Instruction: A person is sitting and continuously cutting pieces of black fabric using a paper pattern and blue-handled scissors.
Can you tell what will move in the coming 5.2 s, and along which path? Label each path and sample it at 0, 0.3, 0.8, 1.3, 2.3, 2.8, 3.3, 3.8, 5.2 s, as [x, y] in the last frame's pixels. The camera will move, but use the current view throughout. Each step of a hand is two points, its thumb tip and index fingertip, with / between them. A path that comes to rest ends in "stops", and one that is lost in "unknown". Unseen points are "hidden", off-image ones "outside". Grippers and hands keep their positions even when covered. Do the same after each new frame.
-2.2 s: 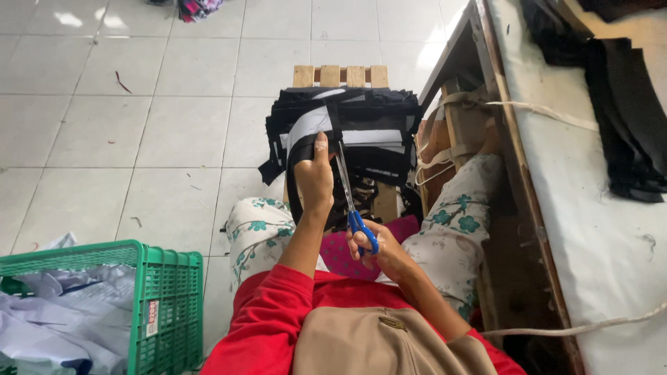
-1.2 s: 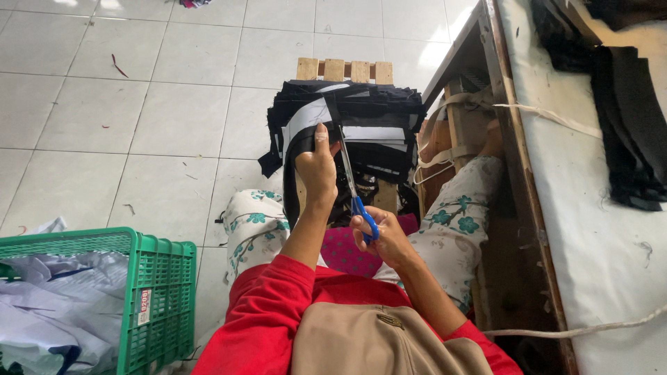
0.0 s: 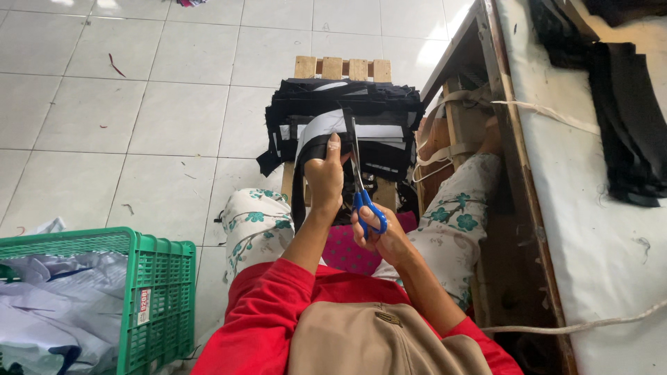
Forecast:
blue-handled scissors: [360, 182] [360, 181] [358, 183] [359, 182] [362, 179] [363, 179] [363, 178] [365, 177] [399, 153]
black fabric strip with white backing: [312, 139] [314, 141] [311, 138] [313, 138] [314, 141] [316, 141] [316, 140] [317, 141] [362, 171]
left hand: [335, 149]/[335, 150] [339, 149]/[340, 153] [333, 149]/[334, 150] [336, 150]/[336, 151] [341, 149]/[341, 149] [341, 147]/[341, 147] [341, 151]/[343, 151] [344, 146]/[345, 147] [376, 180]/[373, 186]
right hand: [361, 206]/[353, 217] [360, 205]/[354, 216] [353, 209]/[353, 221] [352, 207]/[356, 222] [356, 202]/[358, 215] [355, 202]/[357, 214] [356, 201]/[358, 213] [357, 200]/[358, 214] [392, 155]/[367, 173]

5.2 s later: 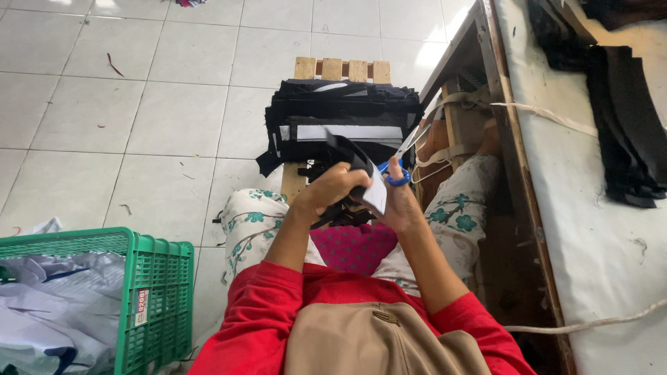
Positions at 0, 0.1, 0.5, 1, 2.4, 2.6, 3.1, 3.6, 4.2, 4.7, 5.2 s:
blue-handled scissors: [399, 154] [400, 158] [415, 166] [407, 151] [351, 195] [351, 193] [351, 195] [351, 196] [354, 190] [357, 187] [361, 182]
black fabric strip with white backing: [363, 172] [365, 180] [356, 196] [363, 158] [295, 138] [295, 138] [295, 140] [294, 138] [300, 140] [305, 142] [309, 144]
left hand: [377, 181]/[373, 186] [376, 210]/[367, 202] [337, 202]/[342, 208] [363, 183]/[360, 180] [317, 129]/[321, 138] [321, 133]/[324, 138] [323, 137]/[322, 140] [322, 139]/[321, 141] [331, 139]/[327, 140] [337, 140]/[334, 142] [342, 143]/[338, 144]
right hand: [392, 156]/[367, 174] [378, 154]/[363, 165] [388, 155]/[385, 156] [367, 161]/[369, 156] [350, 222]/[349, 227] [348, 222]/[350, 229] [346, 221]/[351, 230] [346, 221]/[350, 229] [346, 212]/[353, 223] [348, 206]/[354, 223] [351, 201]/[358, 217]

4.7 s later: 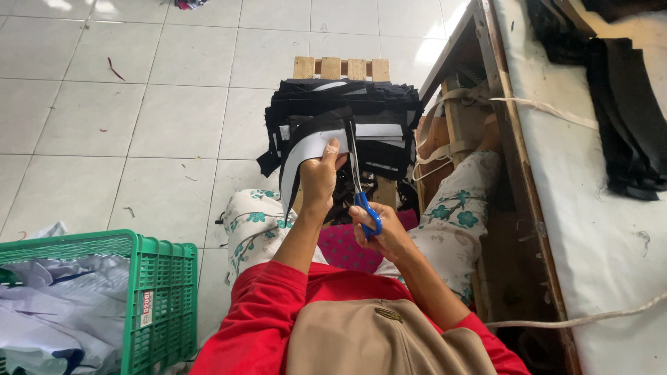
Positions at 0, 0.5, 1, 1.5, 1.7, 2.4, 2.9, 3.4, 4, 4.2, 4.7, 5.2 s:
blue-handled scissors: [357, 185] [362, 180] [369, 176] [368, 177] [372, 175] [378, 174] [372, 174] [372, 181] [359, 187] [358, 191] [373, 193] [373, 193]
black fabric strip with white backing: [304, 142] [308, 143] [317, 146] [315, 147] [316, 148] [317, 145] [317, 149] [320, 147] [329, 154] [332, 162] [347, 162] [354, 168]
left hand: [337, 138]/[334, 141] [342, 141]/[338, 142] [351, 147]/[348, 151] [347, 149]/[343, 153] [351, 150]/[346, 154] [348, 150]/[342, 154] [350, 152]/[340, 162] [343, 162]/[340, 172] [319, 149]/[325, 130] [329, 150]/[324, 122] [317, 136]/[315, 135] [371, 148]/[364, 152]
right hand: [349, 205]/[355, 221] [352, 200]/[359, 215] [360, 193]/[358, 210] [359, 194]/[358, 211] [363, 193]/[359, 209] [369, 189]/[361, 203] [366, 192]/[358, 207] [358, 190]/[359, 202] [372, 206]/[373, 192] [376, 183]/[377, 175] [369, 148]/[364, 151] [389, 137]/[358, 150]

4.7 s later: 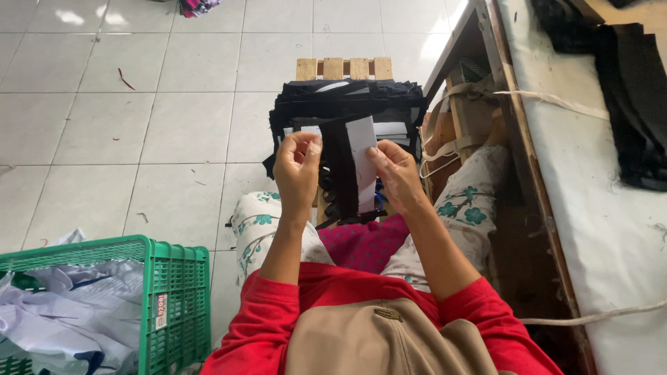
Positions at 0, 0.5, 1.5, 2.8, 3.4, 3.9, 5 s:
black fabric strip with white backing: [349, 165] [354, 171] [353, 188] [344, 174] [364, 165] [359, 165] [344, 148]
left hand: [317, 140]/[315, 139] [369, 150]/[363, 154] [337, 155]/[330, 147] [330, 159]/[327, 151] [358, 159]/[352, 143] [345, 158]/[340, 164] [331, 154]/[326, 145]
right hand: [370, 150]/[366, 153] [388, 138]/[359, 153] [351, 170]/[359, 161] [354, 184]/[353, 175] [375, 159]/[378, 144] [378, 169]/[378, 163] [380, 183]/[360, 181]

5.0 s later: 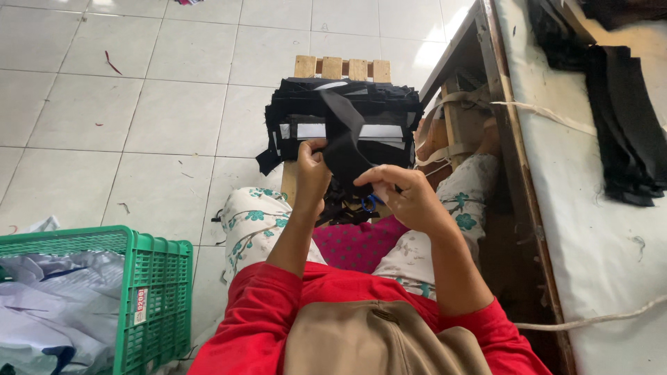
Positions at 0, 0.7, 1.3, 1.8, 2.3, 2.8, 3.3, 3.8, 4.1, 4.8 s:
black fabric strip with white backing: [344, 146] [324, 137] [357, 152] [366, 178] [361, 168] [365, 172] [372, 172] [369, 175] [361, 184] [366, 153]
left hand: [329, 152]/[325, 143] [295, 141]/[295, 128] [349, 144]/[344, 147] [368, 149]/[367, 136] [350, 136]/[365, 144] [362, 153]/[370, 154] [367, 155]/[370, 157] [377, 173]/[376, 169] [368, 175]/[367, 171] [363, 142]/[340, 130]
right hand: [378, 183]/[360, 180] [385, 172]/[380, 163] [374, 142]/[367, 131] [382, 130]/[375, 130] [374, 119]/[372, 130] [374, 121]/[374, 132] [387, 118]/[386, 130] [373, 120]/[372, 134] [354, 133]/[356, 147] [390, 136]/[385, 142]

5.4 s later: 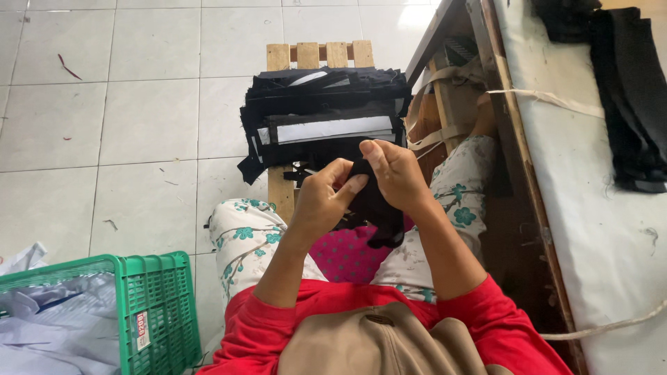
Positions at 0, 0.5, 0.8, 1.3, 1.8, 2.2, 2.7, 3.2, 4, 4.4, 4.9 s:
black fabric strip with white backing: [373, 200] [323, 169] [348, 149] [342, 158] [641, 43] [642, 107] [625, 93] stops
black fabric strip with white backing: [333, 128] [333, 128] [333, 128] [333, 128] [333, 128] [333, 128] [333, 128] [333, 128] [333, 142] [318, 175] [354, 144]
left hand: [366, 180]/[362, 177] [231, 148]/[240, 151] [260, 150]/[266, 151] [246, 154]/[241, 159] [266, 150]/[267, 138] [277, 147]/[280, 138] [262, 160]/[264, 149] [258, 173]/[260, 164] [291, 169]/[293, 164] [295, 152]/[294, 149] [331, 172]/[334, 135]
right hand: [368, 143]/[366, 162] [401, 168]/[397, 160] [434, 125]/[432, 123] [438, 159]/[425, 152] [652, 79]/outside outside [408, 111]/[404, 109] [362, 128]/[359, 117] [342, 135]/[342, 130] [317, 187]/[316, 177] [404, 108]/[407, 98]

